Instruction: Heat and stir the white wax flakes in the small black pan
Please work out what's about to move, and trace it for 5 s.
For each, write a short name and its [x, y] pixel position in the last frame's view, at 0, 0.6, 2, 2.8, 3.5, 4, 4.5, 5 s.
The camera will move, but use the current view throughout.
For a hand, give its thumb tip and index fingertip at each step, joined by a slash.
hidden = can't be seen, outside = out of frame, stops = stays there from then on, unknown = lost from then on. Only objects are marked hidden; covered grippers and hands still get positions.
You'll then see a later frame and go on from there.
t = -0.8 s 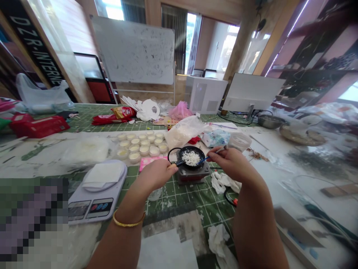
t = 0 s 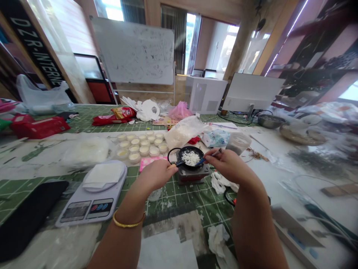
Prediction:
thin blue stirring stick: [205, 158] [205, 155] [204, 158] [199, 156] [201, 158] [199, 153] [194, 157] [192, 156]
right hand: [207, 155]/[204, 160] [205, 153]/[204, 160] [202, 157]/[200, 162] [198, 155]/[194, 155] [205, 153]/[205, 162] [203, 148]/[201, 156] [198, 155]/[195, 160] [196, 151]/[193, 155]

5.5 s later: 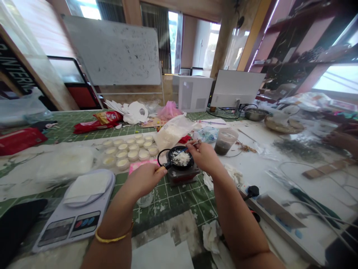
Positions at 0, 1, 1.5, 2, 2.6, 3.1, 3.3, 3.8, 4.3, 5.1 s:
right hand: [187, 145]/[185, 149] [194, 144]/[192, 147] [190, 148]/[187, 152] [186, 147]/[183, 148] [195, 144]/[194, 150] [194, 145]/[193, 151] [191, 148]/[189, 152] [194, 145]/[192, 151] [193, 148]/[192, 156] [187, 148]/[186, 154]

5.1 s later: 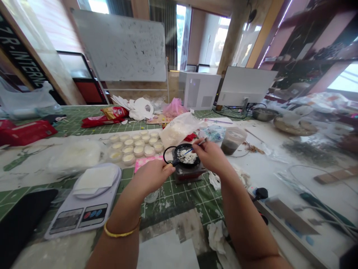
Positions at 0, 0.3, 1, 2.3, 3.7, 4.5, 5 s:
thin blue stirring stick: [194, 149] [202, 148] [194, 149] [208, 151] [190, 176] [198, 172] [196, 171]
left hand: [174, 168]/[165, 178] [173, 166]/[167, 176] [175, 169]/[167, 178] [175, 167]/[166, 178] [273, 185]/[273, 181] [272, 201]/[271, 204] [269, 201]/[268, 204]
right hand: [195, 146]/[195, 153] [204, 145]/[204, 152] [197, 146]/[194, 149] [216, 143]/[217, 152] [193, 203]/[186, 193] [196, 196]/[191, 184] [195, 197]/[189, 186]

